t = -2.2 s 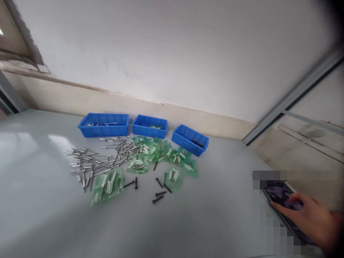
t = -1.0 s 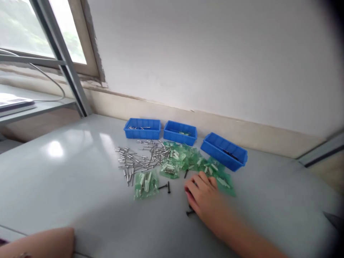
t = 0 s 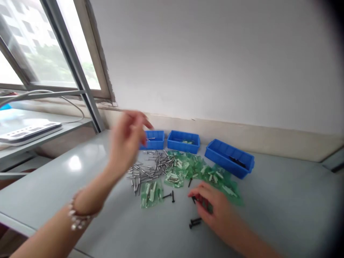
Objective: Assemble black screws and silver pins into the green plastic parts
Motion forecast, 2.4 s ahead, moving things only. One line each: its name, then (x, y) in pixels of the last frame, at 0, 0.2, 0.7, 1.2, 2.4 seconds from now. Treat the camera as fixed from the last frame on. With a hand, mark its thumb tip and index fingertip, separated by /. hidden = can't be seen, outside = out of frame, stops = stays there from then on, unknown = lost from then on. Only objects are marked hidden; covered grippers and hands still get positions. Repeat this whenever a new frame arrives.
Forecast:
black screw: (195, 201) (196, 192) (192, 193) (190, 189) hidden
left hand: (158, 135)/(160, 134) (181, 175)/(182, 171) (189, 197)/(190, 196) (187, 191)/(189, 190) (185, 189)/(182, 197)
right hand: (199, 203)/(188, 200) (199, 192)/(198, 190) (195, 192)/(194, 188) (197, 188)/(192, 188) (245, 156)/(247, 152)

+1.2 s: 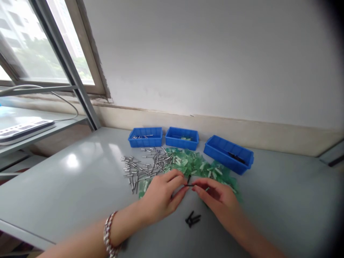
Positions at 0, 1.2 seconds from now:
left hand: (186, 189)/(188, 188) (183, 188)/(181, 196)
right hand: (196, 186)/(191, 185) (245, 152)/(247, 147)

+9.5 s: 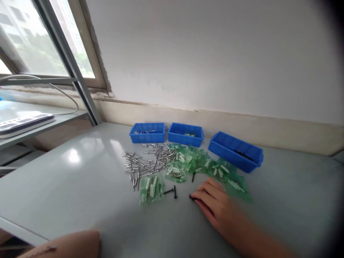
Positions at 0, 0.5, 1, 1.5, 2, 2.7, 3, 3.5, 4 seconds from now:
black screw: (192, 197) (193, 195) (195, 194) (199, 187) (198, 188) (202, 187) (200, 183) (201, 185) (208, 182)
right hand: (199, 198)/(191, 199) (200, 197)/(191, 198) (201, 194)/(190, 194) (204, 184)/(202, 178) (206, 192)/(200, 186) (209, 190)/(200, 186) (209, 187)/(199, 181) (208, 189)/(201, 182) (214, 186)/(206, 180)

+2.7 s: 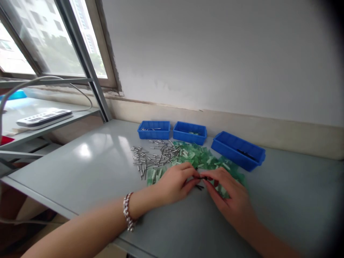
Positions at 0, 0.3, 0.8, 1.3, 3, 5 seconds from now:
black screw: (202, 178) (201, 174) (201, 176) (208, 173) hidden hidden
right hand: (208, 180)/(200, 176) (208, 178)/(200, 172) (208, 179)/(201, 173) (213, 177)/(206, 171) (204, 179)/(200, 172) (205, 191)/(198, 191)

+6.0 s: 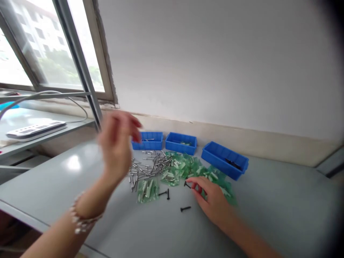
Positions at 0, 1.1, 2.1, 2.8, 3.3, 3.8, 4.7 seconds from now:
black screw: (188, 186) (187, 188) (188, 185) (189, 185) (188, 183) (230, 159) (236, 159)
black screw: (185, 209) (185, 209) (185, 209) (185, 209) (185, 209) (185, 209) (187, 201)
left hand: (147, 134)/(153, 135) (185, 193)/(185, 189) (183, 189)/(186, 185) (185, 188)/(188, 186) (184, 184)/(186, 183) (186, 201)/(188, 191) (182, 202)/(194, 194)
right hand: (196, 189)/(186, 185) (194, 190)/(187, 188) (196, 189)/(188, 186) (196, 187)/(189, 183) (194, 185)/(190, 184) (229, 162)/(228, 159) (238, 160)/(236, 156)

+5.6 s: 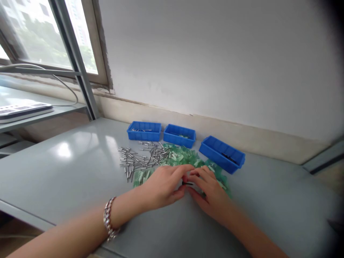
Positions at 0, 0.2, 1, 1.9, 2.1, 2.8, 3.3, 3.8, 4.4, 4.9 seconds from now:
black screw: (188, 183) (186, 182) (186, 182) (188, 184) (187, 182) (188, 176) (185, 181) (185, 182) (230, 155) (235, 154)
left hand: (184, 187)/(194, 170) (183, 186)/(192, 167) (185, 185)/(193, 173) (187, 188)/(195, 175) (187, 186)/(194, 174) (183, 178)/(186, 175) (184, 184)/(187, 182) (184, 186)/(187, 183) (170, 152)/(166, 157) (174, 158)/(173, 164)
right hand: (190, 185)/(185, 183) (190, 186)/(186, 182) (192, 182)/(184, 180) (194, 181)/(185, 180) (194, 181)/(185, 178) (194, 180)/(189, 176) (192, 182)/(187, 180) (192, 182)/(188, 180) (234, 154)/(232, 152) (239, 155)/(237, 152)

